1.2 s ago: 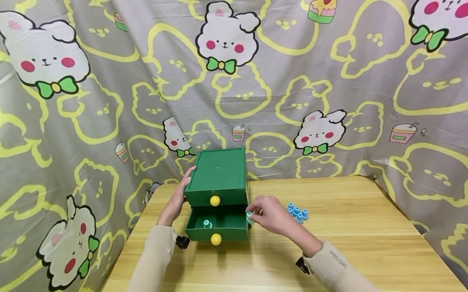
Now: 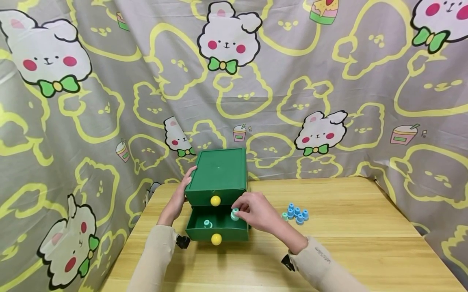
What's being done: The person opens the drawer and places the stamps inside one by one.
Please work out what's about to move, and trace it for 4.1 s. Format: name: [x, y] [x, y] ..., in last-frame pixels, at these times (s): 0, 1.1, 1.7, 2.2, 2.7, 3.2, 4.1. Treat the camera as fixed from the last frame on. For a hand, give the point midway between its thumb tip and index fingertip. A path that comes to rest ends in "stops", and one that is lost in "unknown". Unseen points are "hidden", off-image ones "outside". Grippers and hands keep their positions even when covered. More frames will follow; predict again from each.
teal stamp: [235, 214] [223, 222] stops
right hand: [233, 214] [221, 222] [220, 225] [220, 227] [220, 228] [220, 227] [254, 212]

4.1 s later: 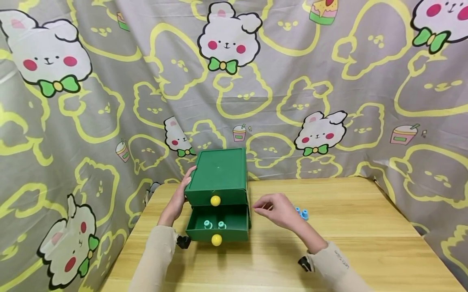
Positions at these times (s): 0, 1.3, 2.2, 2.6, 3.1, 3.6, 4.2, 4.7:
light green stamp: [285, 217] [285, 217] [283, 219] [281, 220] [280, 221] [276, 220] [271, 219] [268, 217]
right hand: [254, 212] [279, 219] [279, 222] [277, 222] [276, 223] [273, 220] [267, 219] [263, 218]

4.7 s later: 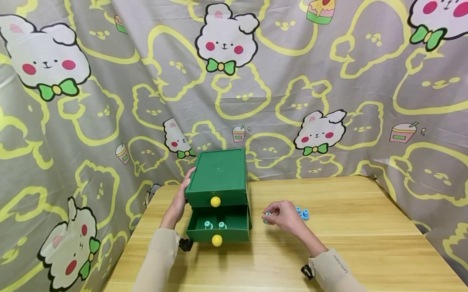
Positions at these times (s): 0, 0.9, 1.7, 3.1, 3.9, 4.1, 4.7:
light green stamp: [268, 217] [256, 215] [240, 215] [230, 224] stops
right hand: [263, 218] [251, 215] [235, 215] [227, 227] [226, 227] [226, 227] [225, 222]

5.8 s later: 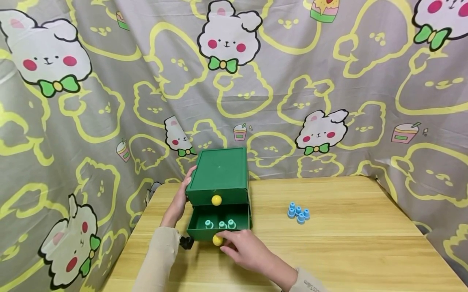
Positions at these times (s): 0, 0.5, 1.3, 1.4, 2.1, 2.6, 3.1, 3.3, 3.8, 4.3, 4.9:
green drawer with yellow knob: [219, 227] [219, 226] [219, 225] [219, 225] [219, 220] [220, 217] [220, 214] stops
right hand: [217, 246] [214, 246] [214, 242] [213, 241] [216, 233] [217, 225] [218, 219] stops

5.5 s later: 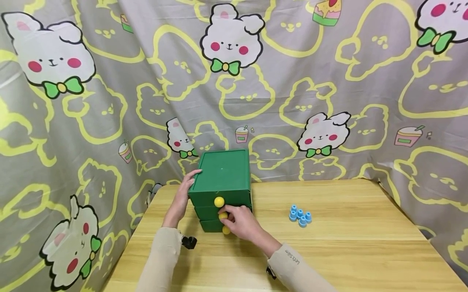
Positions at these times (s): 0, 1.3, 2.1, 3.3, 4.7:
right hand: [219, 219] [222, 218] [234, 217] [225, 233] [224, 242]

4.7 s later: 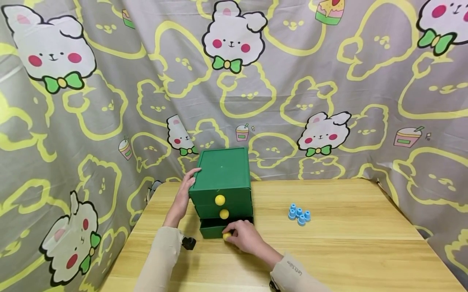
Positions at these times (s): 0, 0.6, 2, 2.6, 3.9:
green drawer with yellow knob: [225, 230] [226, 232] [226, 239] stops
right hand: [224, 239] [223, 245] [223, 258] [223, 263] [223, 263]

